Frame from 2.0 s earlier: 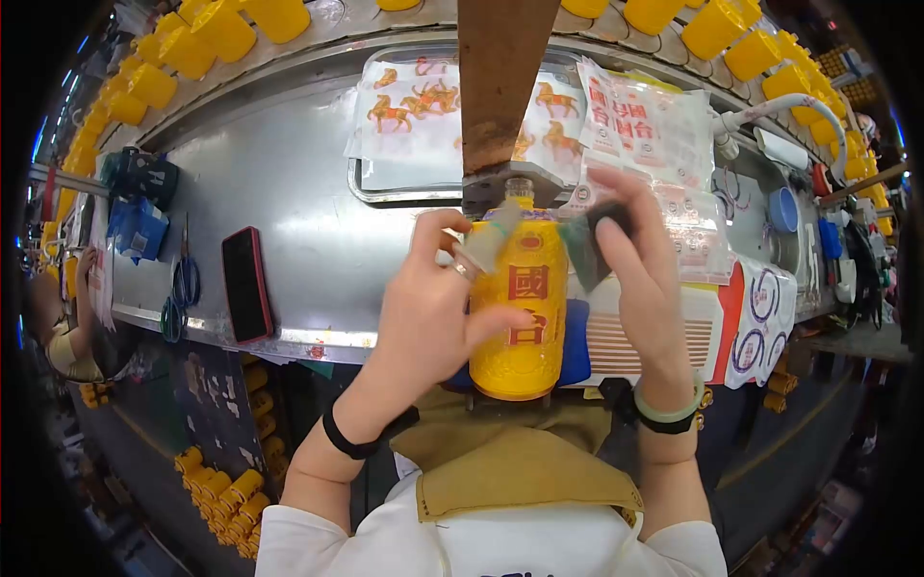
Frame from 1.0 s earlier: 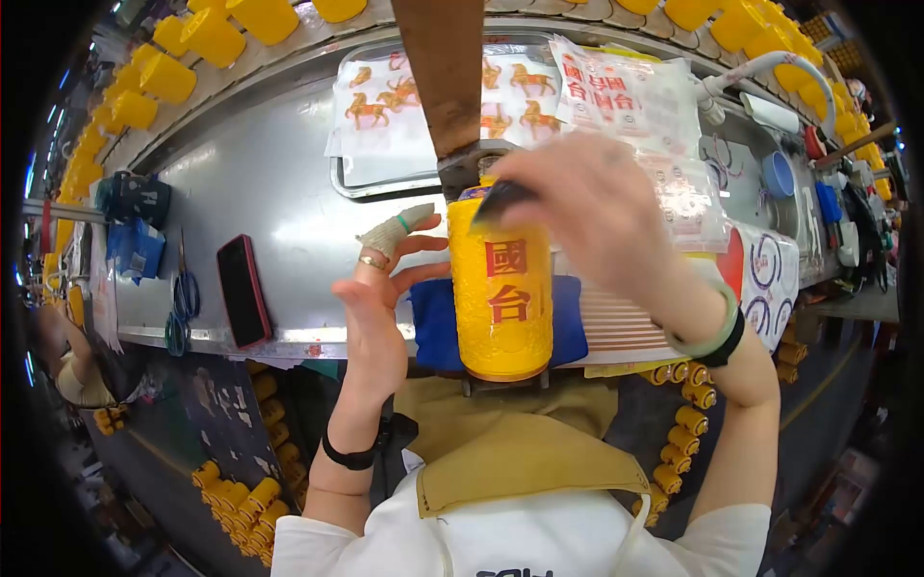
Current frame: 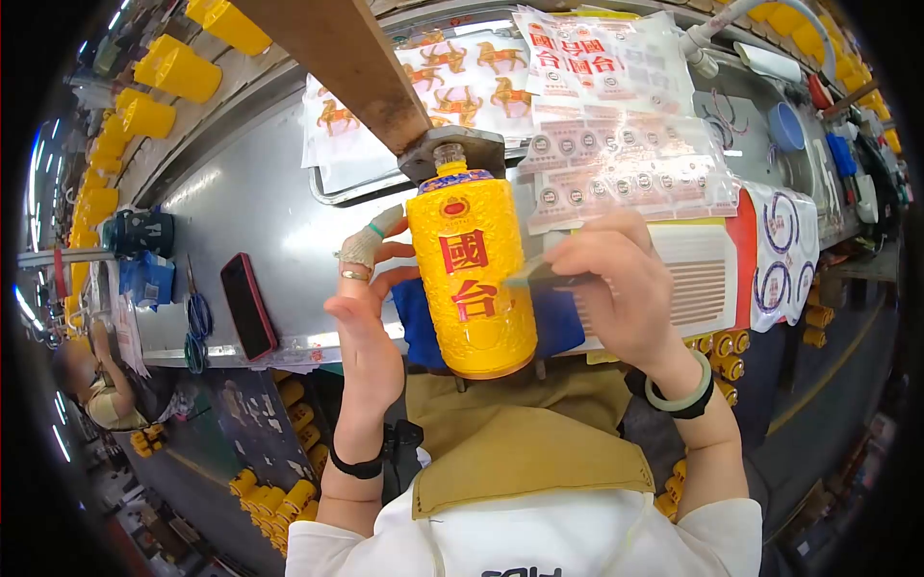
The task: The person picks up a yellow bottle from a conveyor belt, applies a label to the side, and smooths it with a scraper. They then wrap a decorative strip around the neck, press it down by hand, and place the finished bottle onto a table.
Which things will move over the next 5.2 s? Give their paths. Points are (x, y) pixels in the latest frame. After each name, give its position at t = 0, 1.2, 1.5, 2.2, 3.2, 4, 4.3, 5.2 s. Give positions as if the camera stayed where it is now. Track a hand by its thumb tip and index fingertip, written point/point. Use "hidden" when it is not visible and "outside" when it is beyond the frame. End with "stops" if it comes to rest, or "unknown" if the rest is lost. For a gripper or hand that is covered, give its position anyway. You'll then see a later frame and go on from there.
yellow bottle with red characters: (471, 267) (470, 265) (469, 266) (448, 277) (460, 258) (459, 266) (456, 268) (468, 269)
black and green scraper: (540, 271) (544, 300) (540, 291) (389, 173) (564, 191) (549, 203) (517, 229) (437, 260)
left hand: (320, 307)/(395, 213) (318, 300)/(397, 220) (316, 300)/(395, 218) (299, 308)/(382, 220) (526, 363)/(477, 246) (455, 283)/(425, 225) (451, 260)/(410, 189) (353, 249)/(405, 216)
right hand: (562, 278)/(558, 263) (576, 310)/(562, 302) (575, 310)/(560, 303) (431, 188)/(400, 153) (566, 183)/(576, 153) (563, 182)/(562, 144) (529, 208)/(523, 164) (483, 303)/(459, 293)

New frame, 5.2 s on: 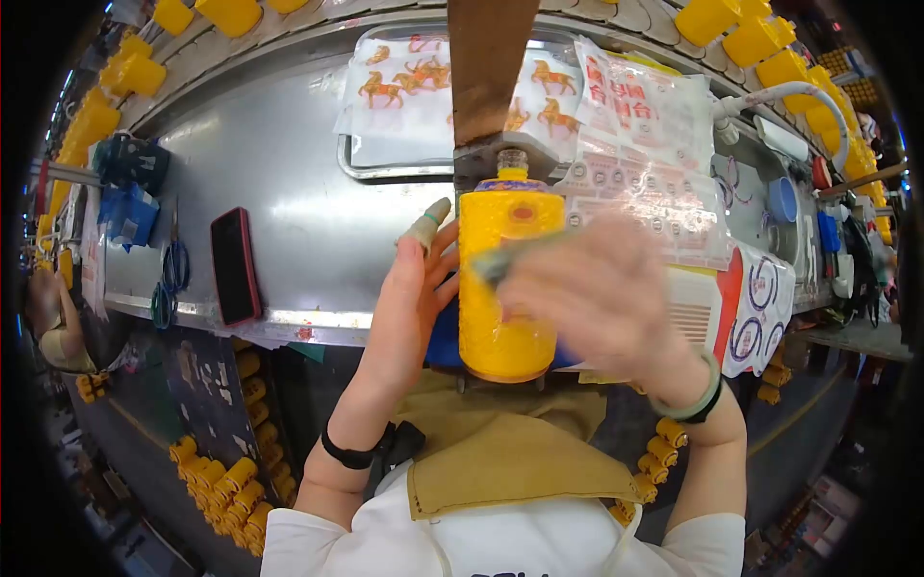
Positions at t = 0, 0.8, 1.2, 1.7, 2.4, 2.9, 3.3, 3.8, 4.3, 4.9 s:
black and green scraper: (505, 260) (693, 220) (733, 205) (735, 185) (590, 339) stops
left hand: (405, 229)/(448, 208) (464, 274)/(460, 225) (453, 265)/(463, 229) (461, 267)/(460, 227) (517, 366)/(481, 274) (510, 367)/(474, 274) (521, 374)/(483, 289) (521, 372)/(477, 283) stops
right hand: (539, 309)/(527, 295) (690, 223)/(685, 200) (726, 203)/(722, 186) (718, 172)/(725, 168) (541, 345)/(546, 318) (525, 330)/(560, 311) (527, 329)/(557, 314) (523, 334)/(555, 316) (534, 322)/(561, 317) (526, 335)/(555, 313)

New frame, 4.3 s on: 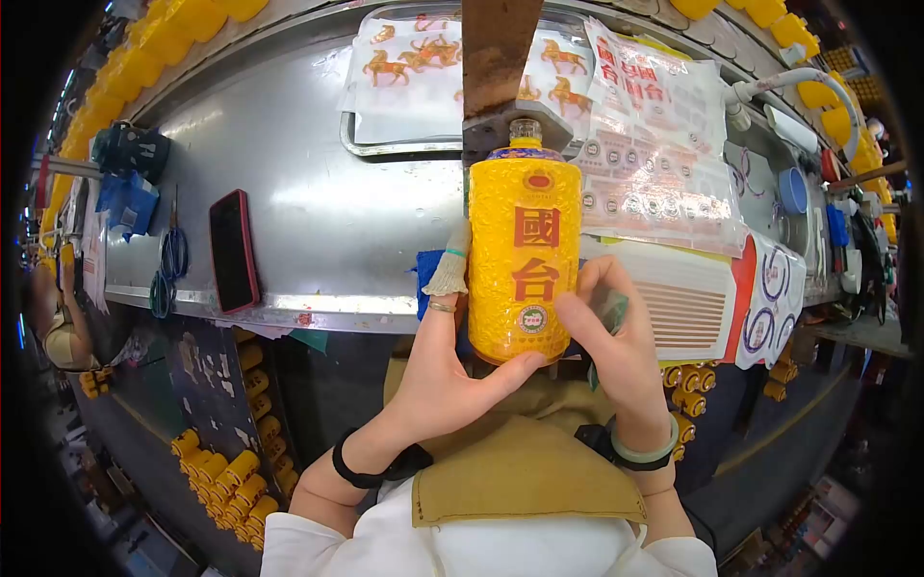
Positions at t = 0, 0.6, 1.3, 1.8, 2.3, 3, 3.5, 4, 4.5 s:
black and green scraper: (612, 313) (609, 314) (552, 285) (613, 345) (607, 359) (601, 357) (581, 384) (591, 359) (615, 268)
small round emblem label: (533, 320) (531, 319) (532, 319) (528, 319) (525, 316) (529, 318) (562, 314) stops
left hand: (533, 361)/(481, 252) (535, 361)/(485, 256) (538, 356)/(491, 258) (538, 348)/(487, 231) (541, 347)/(493, 240) (533, 362)/(467, 237) (527, 347)/(474, 248) (531, 348)/(471, 250) (529, 349)/(464, 241)
right hand: (551, 302)/(579, 298) (542, 316)/(572, 293) (597, 292)/(564, 256) (629, 336)/(635, 312) (618, 348)/(622, 330) (612, 346)/(616, 328) (592, 368)/(597, 350) (604, 344)/(605, 327) (631, 284)/(631, 255)

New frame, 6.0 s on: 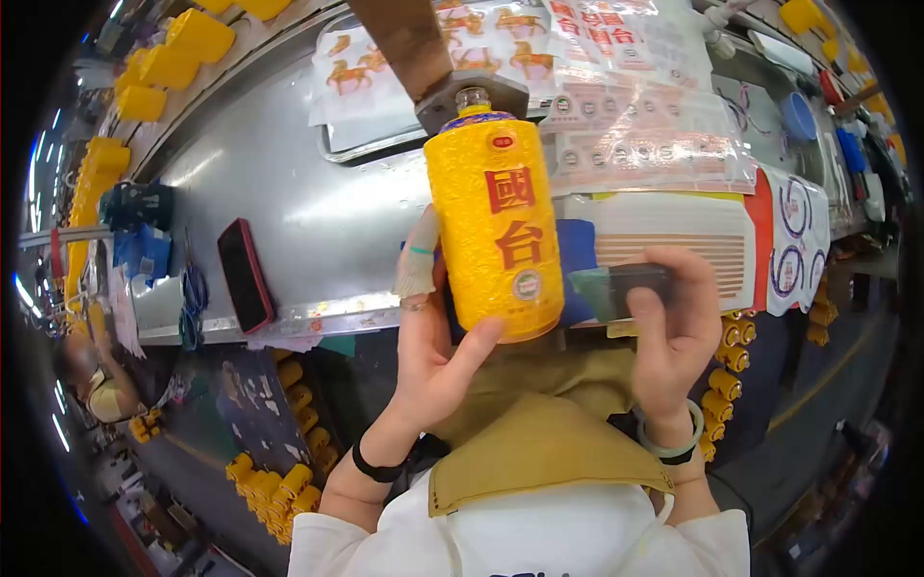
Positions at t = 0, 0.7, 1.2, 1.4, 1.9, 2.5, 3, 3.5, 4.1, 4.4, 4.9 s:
yellow bottle with red characters: (494, 222) (564, 238) (510, 224) (476, 220) (496, 222) (498, 224) (492, 223) (495, 224) (494, 222) (497, 222) (487, 221)
black and green scraper: (616, 290) (675, 287) (587, 337) (623, 296) (569, 338) (569, 356) (577, 337) (531, 204) (534, 222) (477, 132) (632, 98)
small round emblem label: (525, 286) (542, 296) (501, 279) (472, 271) (516, 285) (561, 275) (540, 279) (523, 284) (498, 292) (512, 289) hidden
left hand: (498, 324)/(430, 219) (550, 323)/(596, 314) (496, 324)/(470, 327) (462, 308)/(410, 271) (517, 310)/(439, 214) (522, 313)/(469, 235) (516, 312)/(444, 223) (500, 312)/(436, 223) (493, 312)/(434, 219) (500, 315)/(442, 225) (497, 321)/(494, 294)
right hand: (626, 290)/(644, 250) (667, 285)/(692, 249) (574, 335)/(587, 295) (614, 292)/(630, 263) (582, 318)/(588, 291) (574, 339)/(585, 318) (584, 316)/(592, 297) (558, 228)/(530, 191) (571, 280)/(540, 267) (504, 173)/(482, 113) (630, 96)/(639, 60)

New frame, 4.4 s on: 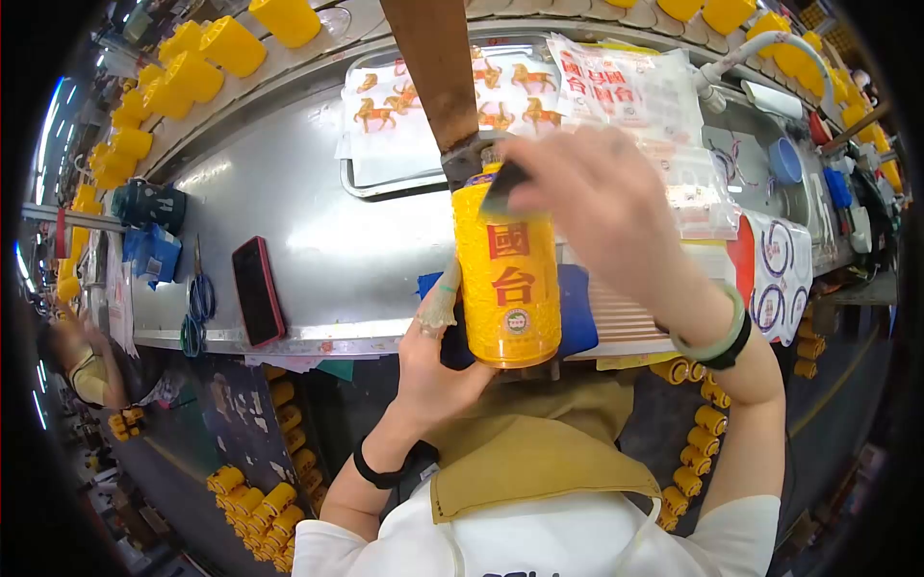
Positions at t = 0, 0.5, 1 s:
black and green scraper: (504, 192) (627, 167) (660, 275)
left hand: (505, 345)/(461, 264) (503, 349)/(504, 325) (556, 361)/(475, 252)
right hand: (521, 225)/(510, 178) (625, 165)/(635, 135) (633, 281)/(641, 241)

